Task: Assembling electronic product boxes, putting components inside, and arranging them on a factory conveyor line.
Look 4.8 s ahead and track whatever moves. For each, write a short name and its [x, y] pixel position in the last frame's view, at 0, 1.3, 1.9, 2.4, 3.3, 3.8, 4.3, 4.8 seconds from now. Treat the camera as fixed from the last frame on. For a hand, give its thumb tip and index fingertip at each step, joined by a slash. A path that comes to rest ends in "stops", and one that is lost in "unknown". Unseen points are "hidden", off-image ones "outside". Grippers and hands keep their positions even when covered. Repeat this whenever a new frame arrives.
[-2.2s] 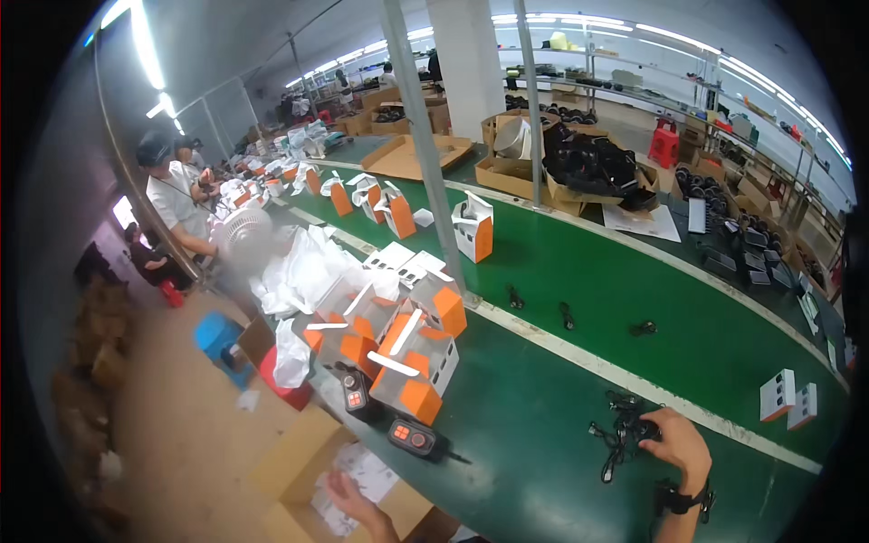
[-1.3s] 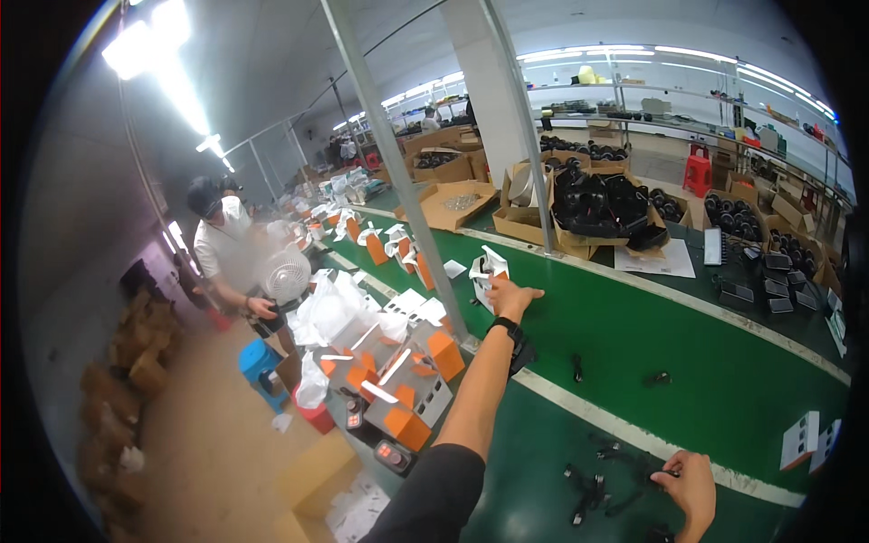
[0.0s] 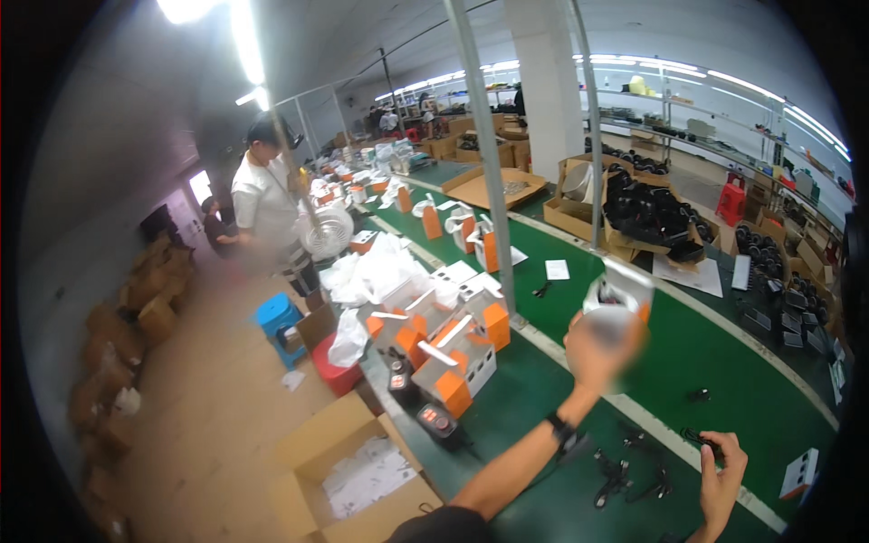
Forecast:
orange and white product box: [618, 310] [540, 455] [544, 476] [536, 469] [771, 427] [786, 446] stops
bundled black USB cable: [701, 440] [535, 457] hidden hidden hidden hidden hidden hidden
bundled black USB cable: [540, 289] [540, 289] [540, 289] [540, 289] [540, 289] [595, 317] hidden hidden
bundled black USB cable: [594, 361] [594, 361] [594, 361] [594, 361] [594, 361] [594, 361] [683, 367] [657, 404]
bundled black USB cable: [629, 382] [629, 382] [629, 382] [629, 382] [629, 382] [629, 382] [629, 382] [674, 397]
bundled black USB cable: [698, 395] [698, 395] [698, 395] [698, 395] [698, 395] [744, 426] [736, 435] [701, 419]
left hand: [635, 345]/[587, 311] [531, 471]/[522, 434] [536, 497]/[550, 474] [526, 487]/[542, 476] [616, 437]/[622, 410] [604, 332]/[599, 313] [649, 410]/[669, 399] [645, 446]/[661, 428]
right hand: [707, 452]/[709, 441] [543, 479]/[548, 460] [552, 497]/[553, 485] [556, 493]/[558, 481] [769, 438]/[786, 426] [739, 443]/[753, 424] [731, 446]/[735, 447] [704, 423]/[718, 420]

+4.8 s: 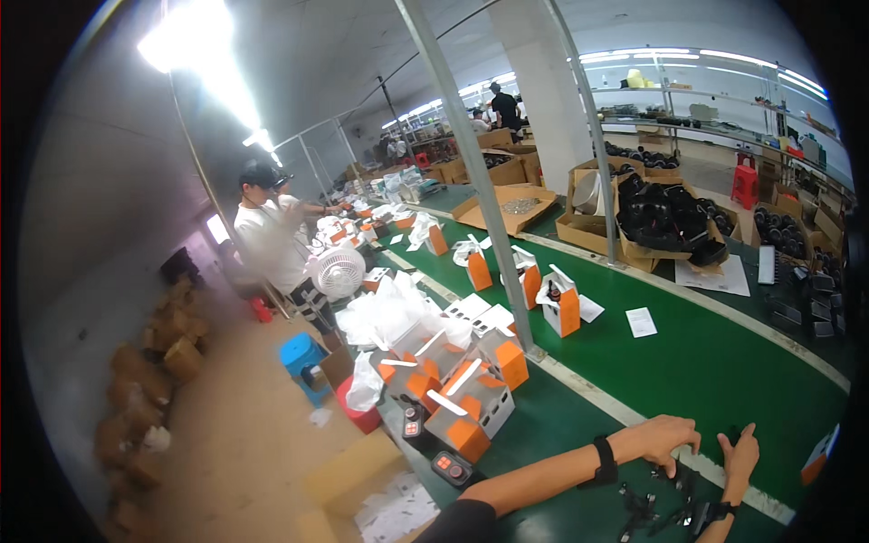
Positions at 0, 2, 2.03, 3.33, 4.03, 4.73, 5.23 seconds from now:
orange and white product box: [559, 304] [559, 304] [559, 304] [559, 304] [559, 304] [559, 304] [624, 344]
bundled black USB cable: hidden [681, 507] [683, 508] [707, 501] [691, 496] [732, 464] [760, 466]
white paper leaflet: [641, 322] [669, 374] [670, 374] [533, 527] [356, 513] hidden hidden
white paper leaflet: [589, 308] [589, 308] [589, 308] [542, 522] [358, 513] hidden hidden
left hand: [673, 473]/[690, 453] [664, 386]/[669, 350] [664, 384]/[667, 353] [562, 520]/[542, 483] [375, 510]/[357, 514] [587, 498]/[591, 469] [635, 362]/[607, 317]
right hand: [737, 436]/[752, 430] [680, 516]/[680, 511] [681, 515]/[681, 510] [709, 498]/[711, 500] [705, 487]/[710, 504] [744, 486]/[745, 455] [765, 474]/[767, 460]

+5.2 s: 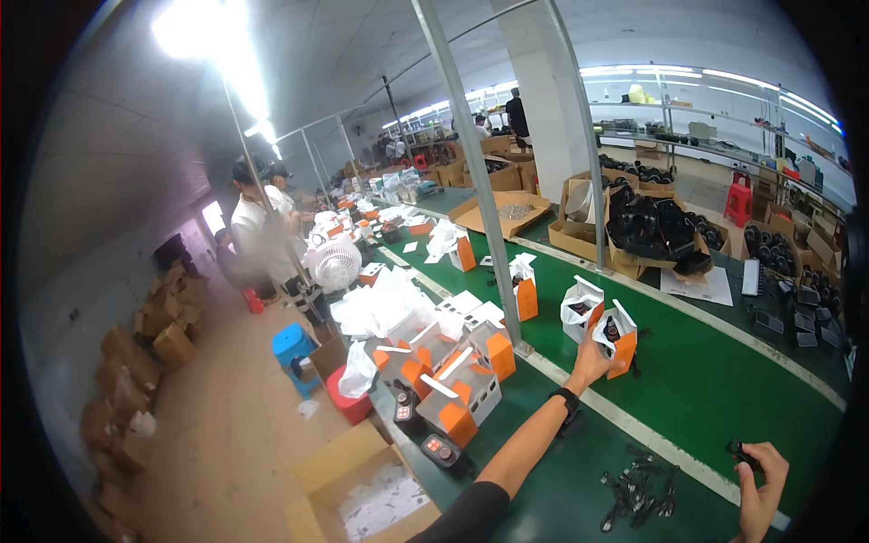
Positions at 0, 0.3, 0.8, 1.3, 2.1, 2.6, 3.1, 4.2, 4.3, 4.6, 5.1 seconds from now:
orange and white product box: [615, 342] [623, 347] [536, 484] [524, 468] [518, 478] [513, 484] [579, 467] [760, 449] stops
orange and white product box: [581, 310] [581, 310] [581, 310] [581, 310] [581, 310] [581, 310] [581, 310] [615, 432] [599, 448] [537, 500] [533, 493]
bundled black USB cable: [741, 455] [752, 462] [622, 488] [525, 472] hidden hidden hidden hidden hidden hidden hidden
bundled black USB cable: [629, 376] [629, 376] [629, 376] [629, 376] [629, 376] [629, 376] [629, 376] [698, 409] [694, 412] [669, 441] [528, 487]
left hand: [624, 362]/[600, 319] [635, 375]/[606, 335] [554, 514]/[510, 462] [534, 482]/[517, 446] [547, 477]/[549, 459] [540, 509]/[548, 497] [549, 502]/[564, 481] [612, 449]/[609, 410] [601, 466]/[596, 426] [536, 515]/[535, 473] [539, 495]/[533, 476]
right hand: [747, 462]/[749, 449] [752, 464]/[753, 453] [621, 502]/[626, 481] [540, 494]/[540, 480] [557, 512]/[563, 494] [563, 511]/[565, 500] [572, 506]/[588, 481] [710, 419]/[705, 411] [709, 420]/[705, 412] [686, 453]/[683, 437] [554, 511]/[552, 493]

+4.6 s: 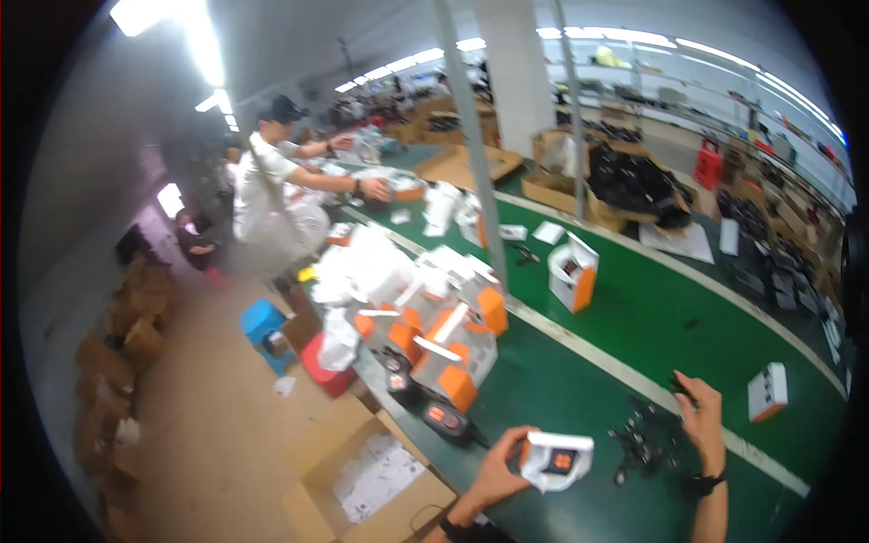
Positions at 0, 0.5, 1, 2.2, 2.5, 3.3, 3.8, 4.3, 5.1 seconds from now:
orange and white product box: [554, 460] [557, 452] [548, 458] [659, 421] [770, 383] [802, 409] stops
orange and white product box: [573, 276] [573, 276] [573, 276] [573, 276] [573, 276] [651, 350] [573, 438] [559, 441] [559, 438]
bundled black USB cable: [680, 387] [560, 450] hidden hidden hidden hidden hidden hidden hidden
bundled black USB cable: [691, 323] [691, 323] [691, 323] [691, 323] [691, 323] [744, 348] [558, 453] [559, 438] hidden
left hand: [546, 474]/[538, 431] [546, 453]/[537, 434] [545, 452]/[545, 426] [575, 458]/[590, 422] [606, 339]/[572, 297] [621, 382]/[610, 352] [556, 445]/[545, 421] [548, 447]/[542, 426] [539, 448]/[538, 420]
right hand: [684, 400]/[680, 384] [568, 468]/[564, 450] [572, 471]/[583, 453] [609, 462]/[632, 435] [759, 406]/[775, 396] [707, 381]/[710, 373] [552, 478]/[553, 465] [564, 461]/[564, 444] [565, 462]/[565, 443]

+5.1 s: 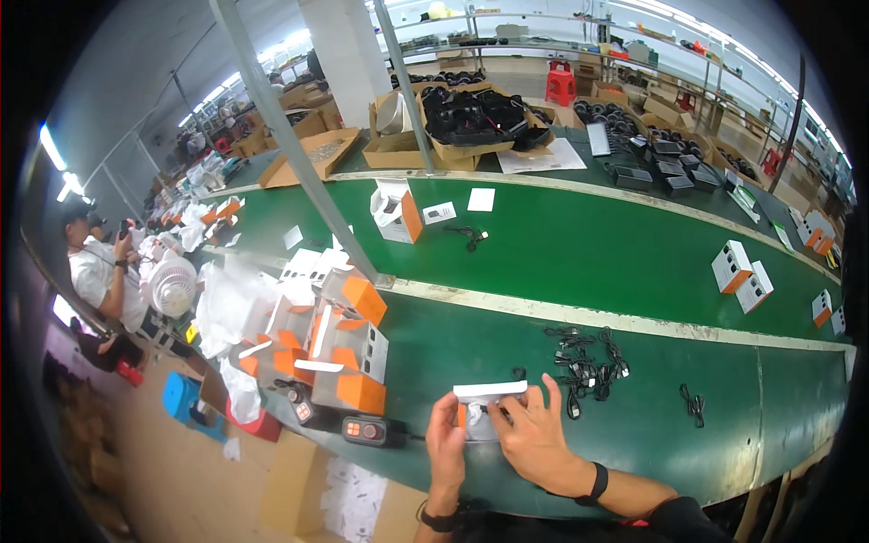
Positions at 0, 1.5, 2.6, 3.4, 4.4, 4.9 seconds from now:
orange and white product box: [486, 411] [537, 386] [725, 237] [732, 235] stops
white paper leaflet: [439, 213] [439, 213] [439, 213] [514, 230] [584, 251] [591, 245]
white paper leaflet: [481, 200] [481, 200] [481, 200] [481, 200] [595, 231] [600, 236]
left hand: [477, 420]/[462, 392] [501, 425]/[506, 401] [586, 310]/[572, 296] [511, 244]/[491, 220] [571, 270]/[567, 235] [579, 268]/[585, 236]
right hand: [510, 423]/[500, 405] [526, 419]/[534, 397] [694, 266]/[697, 261] [648, 288]/[645, 290] stops

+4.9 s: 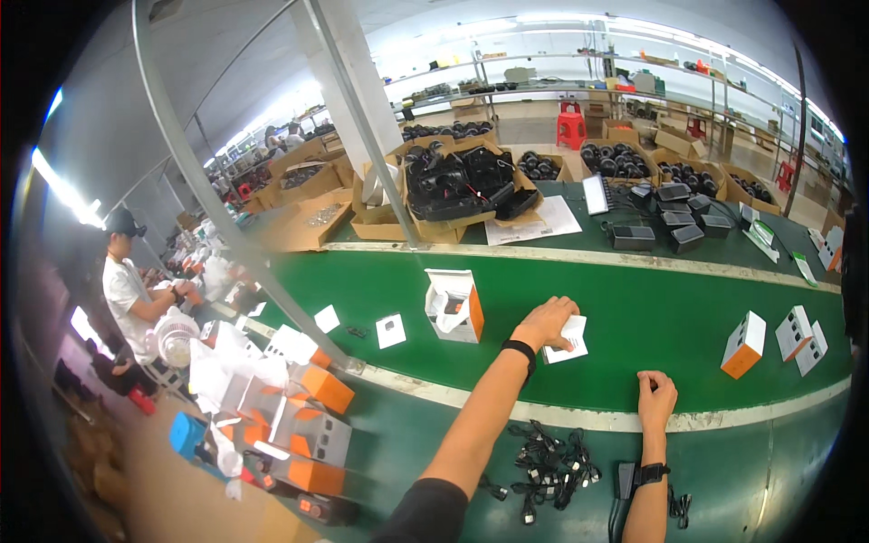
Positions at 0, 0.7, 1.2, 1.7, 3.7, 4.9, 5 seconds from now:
orange and white product box: [455, 307] [455, 307] [455, 307] [455, 307] [455, 307] [536, 366] [484, 429]
bundled black USB cable: [356, 331] [356, 331] [356, 331] [356, 331] [403, 362] [742, 537] outside
white paper leaflet: [565, 342] [448, 381] [413, 345] [353, 323] hidden hidden hidden
white paper leaflet: [568, 338] [448, 381] [413, 345] [353, 323] hidden hidden hidden
white paper leaflet: [390, 331] [390, 331] [413, 346] [353, 322] hidden hidden hidden
white paper leaflet: [326, 319] [326, 319] [326, 319] [355, 322] hidden hidden hidden
left hand: [569, 351]/[578, 313] [458, 382]/[442, 352] [414, 357]/[412, 321] [358, 317]/[327, 324] outside [535, 394]/[512, 354] [487, 448]/[462, 408]
right hand: [647, 375]/[647, 376] [648, 373]/[647, 376] [649, 380]/[647, 383] [646, 381]/[644, 384] [437, 359]/[429, 340] [655, 459]/[662, 437] [587, 507]/[583, 498]

